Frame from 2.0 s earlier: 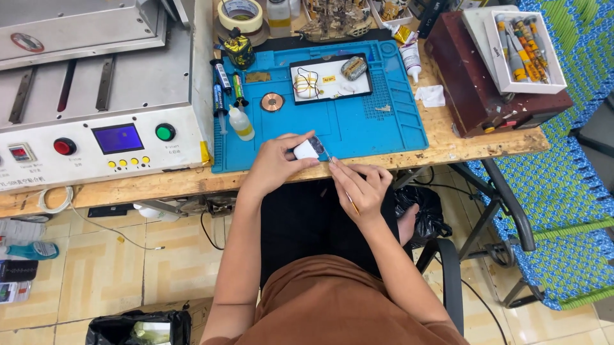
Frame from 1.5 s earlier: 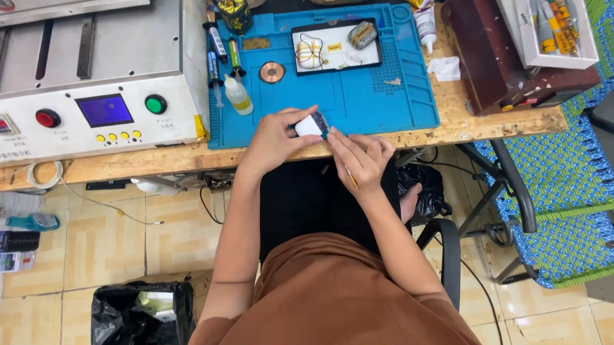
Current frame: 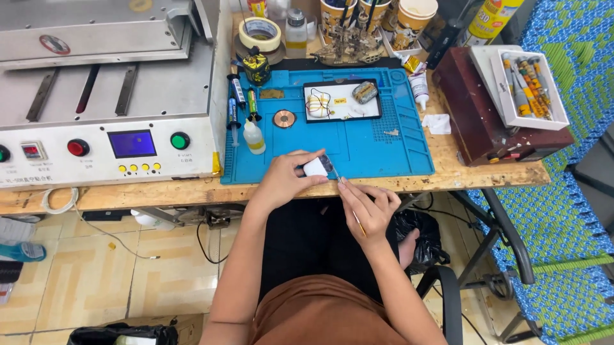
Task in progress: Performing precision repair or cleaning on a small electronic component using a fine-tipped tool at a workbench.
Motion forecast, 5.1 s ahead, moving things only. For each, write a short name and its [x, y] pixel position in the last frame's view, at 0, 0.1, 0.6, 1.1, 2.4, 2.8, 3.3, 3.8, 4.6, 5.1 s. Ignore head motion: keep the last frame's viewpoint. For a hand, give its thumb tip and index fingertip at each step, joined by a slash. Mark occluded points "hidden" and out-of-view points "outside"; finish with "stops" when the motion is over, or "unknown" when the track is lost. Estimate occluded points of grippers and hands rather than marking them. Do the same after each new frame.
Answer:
right hand: [343, 188]/[340, 185] [341, 187]/[338, 184] [342, 187]/[337, 182] [340, 183]/[335, 179] [339, 180]/[333, 176] [341, 186]/[335, 183] [338, 180]/[332, 174] [342, 186]/[337, 180] [340, 183]/[335, 177] [342, 181]/[334, 175]

